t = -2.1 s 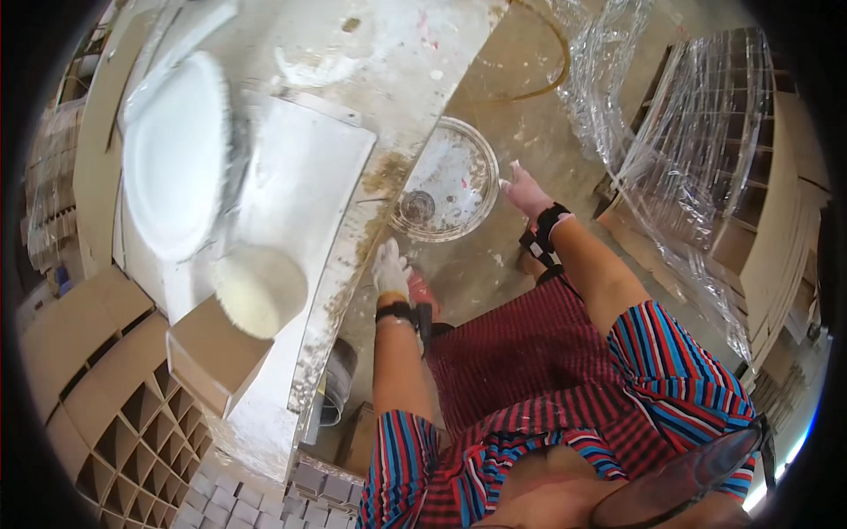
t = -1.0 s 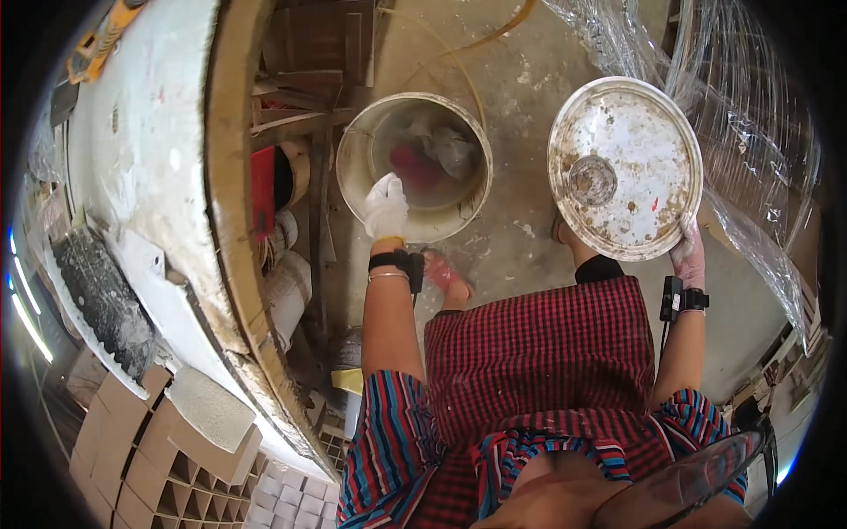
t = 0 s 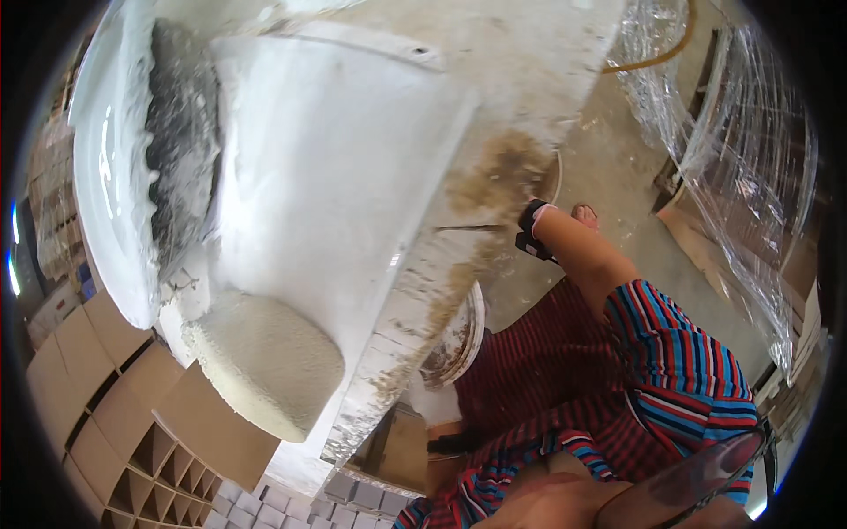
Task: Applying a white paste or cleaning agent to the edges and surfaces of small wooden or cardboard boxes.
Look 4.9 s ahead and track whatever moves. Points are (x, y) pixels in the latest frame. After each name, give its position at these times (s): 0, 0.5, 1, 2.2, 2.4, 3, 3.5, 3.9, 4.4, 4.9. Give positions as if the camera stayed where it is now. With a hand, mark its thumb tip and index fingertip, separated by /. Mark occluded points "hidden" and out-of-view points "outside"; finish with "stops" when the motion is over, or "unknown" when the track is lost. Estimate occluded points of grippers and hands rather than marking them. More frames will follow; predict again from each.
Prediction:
round white stained bucket lid: (454, 337) (448, 340) hidden (440, 298) (443, 298) (450, 298) (449, 311) (501, 289) (551, 169) (560, 187)
pink cloth: hidden hidden hidden hidden hidden hidden hidden (597, 117) (679, 168) (689, 179)
left hand: (418, 368)/(416, 355) (424, 358)/(408, 348) (393, 366)/(389, 347) (408, 354)/(405, 340) (416, 354)/(418, 340) (418, 353)/(429, 339) (427, 356)/(436, 344) (477, 327)/(467, 314) (492, 196)/(480, 202) (528, 225)/(488, 199)
right hand: (481, 205)/(471, 177) (472, 183)/(456, 159) (465, 192)/(464, 191) (509, 212)/(511, 212) (521, 206)/(516, 194) (502, 165)/(488, 166) (506, 145)/(508, 163) (580, 122)/(581, 117) (685, 157)/(670, 143) (695, 178)/(685, 165)

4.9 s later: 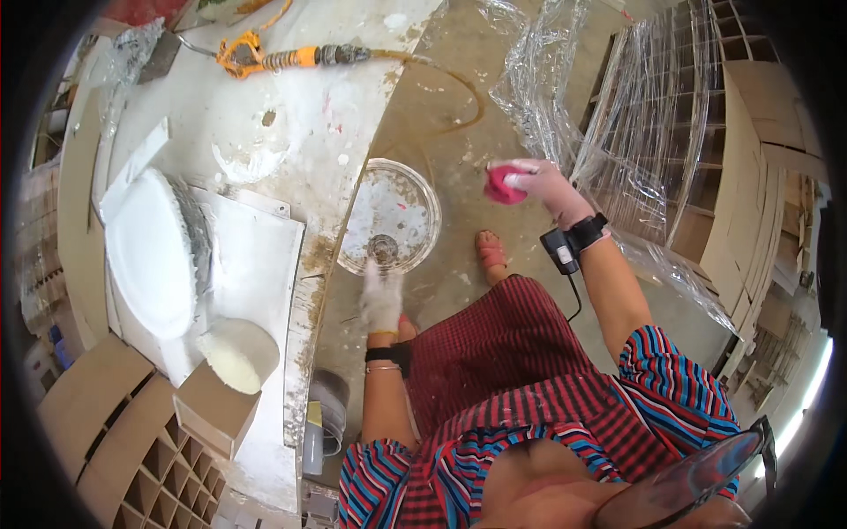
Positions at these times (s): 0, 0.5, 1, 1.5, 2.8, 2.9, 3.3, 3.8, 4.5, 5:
pink cloth: (504, 184) (574, 258) (617, 312) (563, 343) (662, 375) (645, 369) (652, 368) (640, 376) (643, 402) (632, 406)
left hand: (398, 271)/(368, 261) (574, 315)/(517, 179) (558, 349)/(522, 199) (538, 368)/(560, 309) (600, 460)/(633, 424) (573, 466)/(606, 428) (585, 452)/(626, 408) (571, 469)/(606, 425) (572, 489)/(616, 453) (572, 489)/(604, 457)
right hand: (506, 181)/(500, 175) (589, 251)/(552, 234) (635, 316)/(574, 297) (765, 117)/outside unknown

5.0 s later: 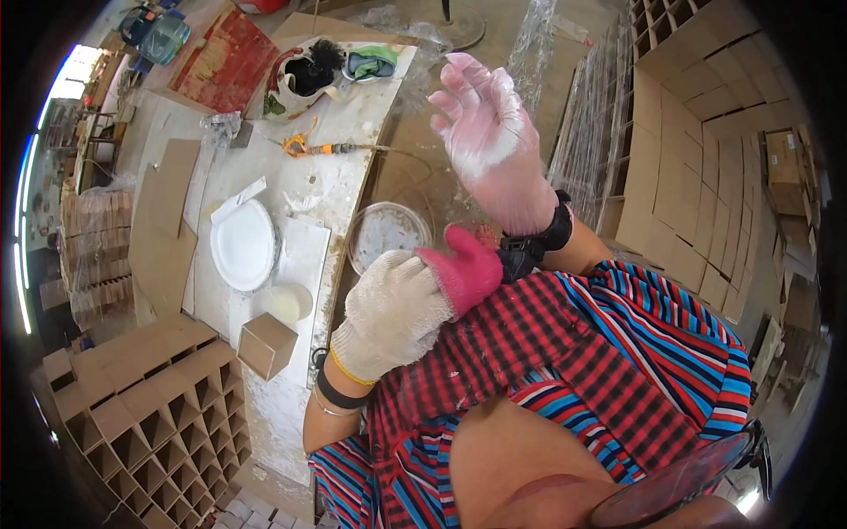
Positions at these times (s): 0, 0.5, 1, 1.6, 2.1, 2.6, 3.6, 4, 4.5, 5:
pink cloth: (464, 270) (466, 268) (454, 269) (452, 268) (461, 273) (460, 272) (443, 253) (360, 234) (356, 214) (369, 248)
left hand: (435, 316)/(452, 299) (445, 317)/(465, 293) (424, 321)/(446, 295) (432, 316)/(448, 291) (438, 325)/(458, 298) (438, 318)/(450, 300) (419, 291)/(432, 267) (358, 253)/(357, 230) (341, 245)/(339, 215) (180, 368)/(147, 301)
right hand: (506, 69)/(462, 60) (503, 71)/(456, 63) (500, 71)/(451, 63) (499, 74)/(444, 68) (489, 79)/(440, 74) (478, 83)/(430, 80) (480, 71)/(432, 68) (395, 149)/(374, 190) (394, 167)/(374, 163) (382, 226)/(368, 224)

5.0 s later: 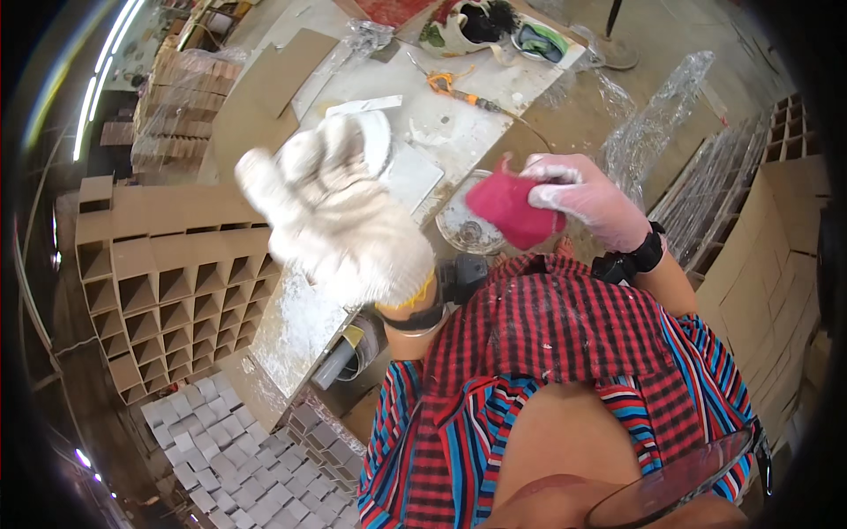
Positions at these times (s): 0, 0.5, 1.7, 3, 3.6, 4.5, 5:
pink cloth: (513, 206) (493, 271) (462, 225) (468, 196) (480, 208) (485, 244) (498, 250)
left hand: (286, 234)/(275, 144) (315, 232)/(332, 159) (406, 408)/(278, 453) (407, 424)/(284, 467) (413, 422)/(285, 466) (394, 408)/(262, 429) (395, 421)/(269, 434)
right hand: (539, 193)/(522, 184) (522, 291)/(503, 285) (475, 235)/(474, 219) (473, 190)/(452, 177) (463, 201)/(460, 191) (486, 243)/(464, 238) (488, 250)/(485, 242)

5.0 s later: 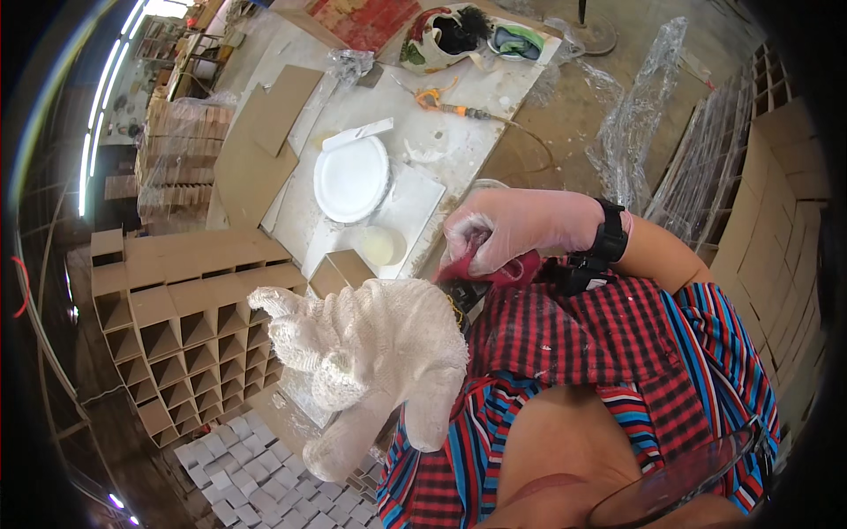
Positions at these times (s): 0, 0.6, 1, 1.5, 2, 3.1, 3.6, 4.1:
pink cloth: (487, 267) (488, 271) (487, 272) (490, 271) (487, 236) (484, 207) (450, 256) (521, 167)
left hand: (417, 446)/(309, 477) (407, 440)/(301, 457) (396, 414)/(345, 447) (390, 402)/(334, 431) (333, 375)/(241, 318) (268, 280)/(252, 235) (299, 232)/(294, 196) (298, 250)/(300, 209)
right hand: (478, 269)/(473, 262) (486, 268)/(483, 258) (489, 268)/(486, 256) (491, 267)/(487, 257) (470, 218)/(454, 216) (484, 178)/(469, 174) (453, 251)/(441, 242) (530, 140)/(519, 127)

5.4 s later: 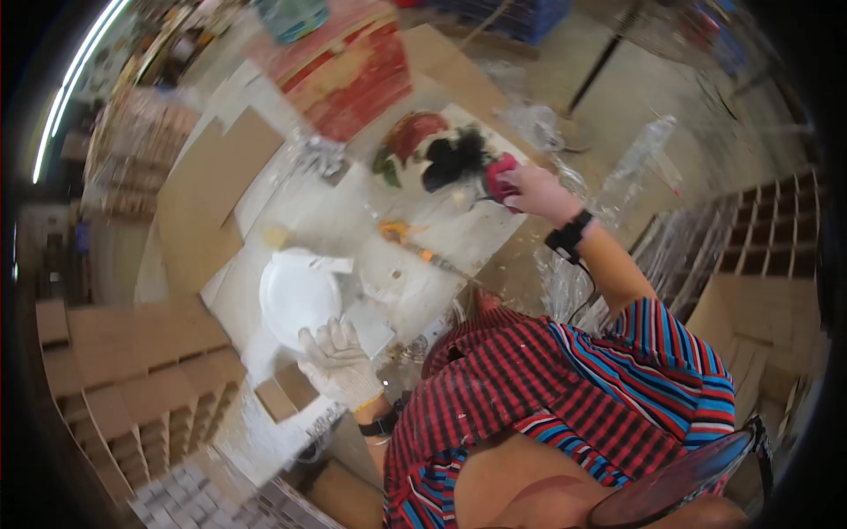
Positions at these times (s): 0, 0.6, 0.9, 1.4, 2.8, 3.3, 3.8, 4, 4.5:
pink cloth: (502, 180) (497, 213) (497, 213) (497, 213) (497, 213) (497, 213) (497, 213) (497, 213) hidden
pale yellow sponge: (312, 323) (312, 323) (312, 323) (281, 308) (260, 325) (271, 338) (272, 319) (262, 322) (236, 332)
small brown wooden box: (284, 314) (284, 314) (284, 314) (284, 314) (326, 296) (339, 288) (313, 288) (315, 281) (327, 258)
left hand: (297, 360)/(304, 327) (193, 422)/(194, 390) (205, 399)/(205, 380) (227, 345)/(232, 333) (223, 342)/(233, 331) (256, 339)/(247, 324) (208, 345)/(209, 330) (212, 344)/(211, 329) (227, 350)/(231, 337)
right hand: (514, 197)/(506, 181) (335, 335)/(320, 321) (294, 343)/(293, 306) (267, 330)/(261, 292) (251, 338)/(239, 315) (256, 350)/(246, 330) (245, 325)/(250, 307) (232, 330)/(238, 309) (224, 347)/(211, 324)

